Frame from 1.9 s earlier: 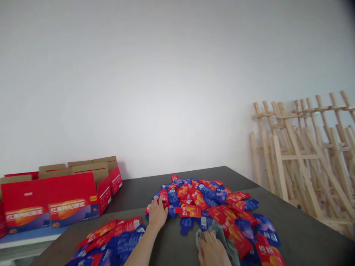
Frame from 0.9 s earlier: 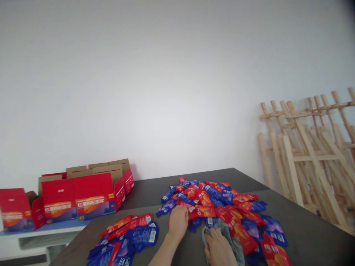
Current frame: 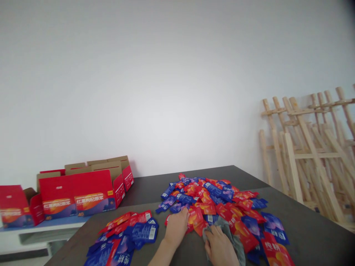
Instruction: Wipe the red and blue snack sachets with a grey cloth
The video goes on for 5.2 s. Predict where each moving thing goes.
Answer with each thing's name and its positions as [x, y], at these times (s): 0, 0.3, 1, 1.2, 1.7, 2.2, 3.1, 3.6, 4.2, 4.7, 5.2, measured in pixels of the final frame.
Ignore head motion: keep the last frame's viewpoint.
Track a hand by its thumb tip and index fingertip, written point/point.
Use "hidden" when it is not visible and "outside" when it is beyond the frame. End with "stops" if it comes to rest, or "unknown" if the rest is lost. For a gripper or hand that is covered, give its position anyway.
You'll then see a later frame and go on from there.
grey cloth: [227, 234] [228, 236] [217, 242] [221, 243] [232, 237] [213, 241] [220, 237] [212, 238] [214, 236] [217, 232] [216, 233]
red snack sachet: [196, 221] [192, 237] [185, 257] [190, 256] [190, 239] [179, 246] [189, 233] [185, 229] [182, 225] [171, 215] [131, 212]
left hand: [187, 216]/[188, 217] [187, 237]/[190, 235] [189, 257]/[197, 245] [189, 257]/[194, 250] [183, 245]/[183, 240] [182, 249]/[185, 245] [177, 241]/[181, 242] [181, 238]/[183, 241] [172, 225]/[174, 226] [158, 218]/[160, 219] [131, 216]/[134, 216]
right hand: [210, 240]/[205, 238] [214, 231]/[209, 228] [198, 255]/[190, 248] [202, 254]/[195, 244] [211, 238]/[207, 235] [193, 254]/[185, 239] [206, 227]/[202, 221] [191, 244]/[184, 236] [196, 235]/[190, 228] [203, 241]/[197, 235] [202, 241]/[195, 235]

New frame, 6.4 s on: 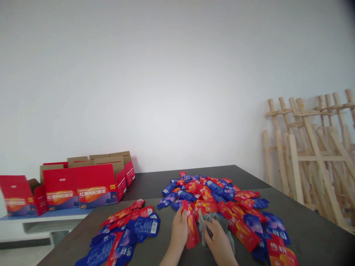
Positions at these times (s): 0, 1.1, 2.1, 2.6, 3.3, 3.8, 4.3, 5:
grey cloth: [219, 229] [223, 231] [226, 229] [219, 242] [223, 232] [209, 234] [215, 231] [214, 231]
red snack sachet: [190, 225] [189, 230] [194, 223] [195, 231] [191, 229] [186, 223] [144, 200] [135, 203]
left hand: [184, 212]/[186, 207] [175, 216]/[174, 223] [179, 220]/[179, 222] [176, 228]/[180, 230] [174, 224]/[177, 224] [176, 225]/[178, 227] [138, 206]/[141, 206] [162, 205]/[162, 202]
right hand: [205, 229]/[203, 222] [208, 237]/[204, 232] [212, 231]/[208, 229] [215, 223]/[213, 226] [207, 232]/[203, 229] [191, 244]/[182, 230] [198, 240]/[191, 233] [197, 239]/[190, 233]

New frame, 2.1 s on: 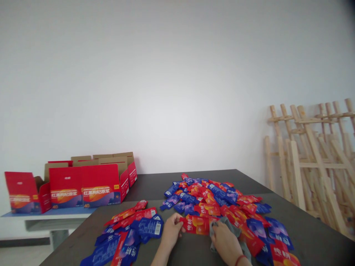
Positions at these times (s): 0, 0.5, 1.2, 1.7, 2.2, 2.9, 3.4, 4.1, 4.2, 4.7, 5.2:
grey cloth: [230, 233] [223, 246] [227, 236] [213, 237] [219, 234] [218, 235] [219, 236] [218, 236] [210, 236] [229, 235] [202, 233]
red snack sachet: [197, 225] [198, 234] [194, 232] [189, 226] [148, 201] [138, 203] stops
blue snack sachet: [170, 202] [170, 202] [170, 202] [170, 202] [170, 202] [170, 202] [172, 206] [188, 236] [189, 235] [192, 232] [181, 226]
left hand: [182, 222]/[183, 224] [180, 230]/[184, 232] [178, 226]/[181, 226] [179, 227]/[182, 229] [143, 206]/[145, 207] [165, 206]/[165, 203] [168, 211]/[170, 211] [186, 226]/[182, 232] [185, 228]/[181, 233] [178, 222]/[176, 228] [179, 222]/[176, 229]
right hand: [215, 234]/[211, 232] [219, 226]/[216, 229] [211, 235]/[206, 232] [195, 247]/[186, 232] [202, 242]/[195, 235] [201, 242]/[194, 236] [201, 240]/[195, 236] [197, 236]/[191, 228] [191, 239]/[185, 230] [209, 236]/[203, 229] [186, 242]/[178, 230]

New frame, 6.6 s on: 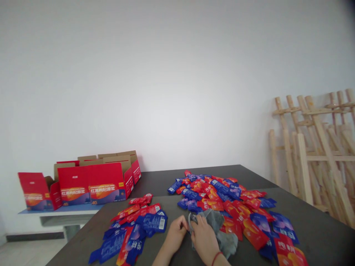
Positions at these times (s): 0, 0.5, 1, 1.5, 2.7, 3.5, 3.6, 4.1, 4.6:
grey cloth: [215, 229] [232, 229] [216, 231] [213, 230] [220, 231] [234, 233] [230, 225] [220, 228] [208, 229]
blue snack sachet: [196, 221] [192, 220] [182, 215] [136, 211] stops
blue snack sachet: [189, 205] [189, 205] [189, 205] [189, 205] [187, 215] [202, 228] [199, 229] [194, 229] [194, 226]
left hand: [185, 228]/[186, 230] [177, 220]/[179, 221] [169, 214]/[171, 217] [127, 217]/[129, 221] [191, 216]/[189, 215] [191, 217]/[188, 227] [192, 217]/[189, 228] [188, 220]/[186, 228] [187, 220]/[186, 227]
right hand: [196, 231]/[190, 226] [210, 223]/[208, 222] [199, 232]/[192, 224] [198, 233]/[193, 230] [203, 225]/[201, 218] [213, 219]/[208, 211] [206, 218]/[204, 207] [204, 227]/[200, 221] [189, 232]/[186, 224]

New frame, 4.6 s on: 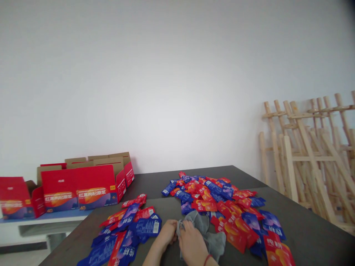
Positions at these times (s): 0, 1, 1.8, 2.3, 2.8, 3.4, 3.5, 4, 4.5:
grey cloth: [202, 231] [201, 233] [211, 232] [216, 233] [215, 234] [214, 231] [214, 231] [211, 228] [210, 227]
blue snack sachet: [188, 229] [189, 224] [184, 236] [184, 229] [179, 220] [136, 217] stops
left hand: [182, 223]/[180, 231] [183, 223]/[185, 226] [174, 229]/[180, 235] [178, 218]/[181, 222] [167, 217]/[170, 210] [129, 207]/[129, 203] [144, 211]/[144, 204] [164, 197]/[163, 193] [172, 198]/[172, 199]
right hand: [184, 235]/[180, 227] [192, 211]/[189, 206] [190, 237]/[186, 230] [192, 230]/[189, 227] [197, 234]/[192, 228] [198, 237]/[193, 232] [198, 237]/[193, 231] [197, 239]/[193, 234] [198, 238]/[194, 236]

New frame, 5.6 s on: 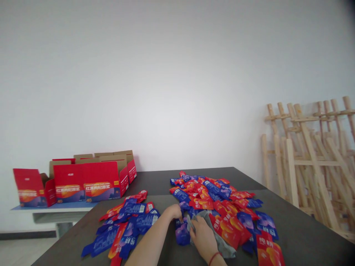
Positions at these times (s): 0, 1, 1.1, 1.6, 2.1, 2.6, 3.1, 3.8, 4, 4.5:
grey cloth: [214, 232] [213, 227] [213, 226] [216, 230] [199, 225] [211, 227] [203, 224] [202, 226] [207, 221] [210, 227]
blue snack sachet: [183, 230] [181, 216] [183, 215] [184, 222] [177, 217] [169, 213] [154, 206] stops
left hand: [186, 219]/[184, 215] [171, 212]/[173, 217] [173, 215]/[175, 217] [174, 217]/[177, 220] [172, 224]/[175, 228] [158, 211]/[162, 214] [161, 214]/[163, 212] [183, 212]/[184, 213] [185, 208]/[184, 204] [187, 220]/[187, 220]
right hand: [193, 228]/[190, 227] [200, 221]/[198, 221] [199, 217]/[197, 217] [197, 222]/[194, 220] [180, 222]/[176, 217] [193, 223]/[191, 223] [184, 219]/[182, 218] [194, 211]/[192, 216] [193, 218]/[192, 222] [194, 221]/[191, 222]

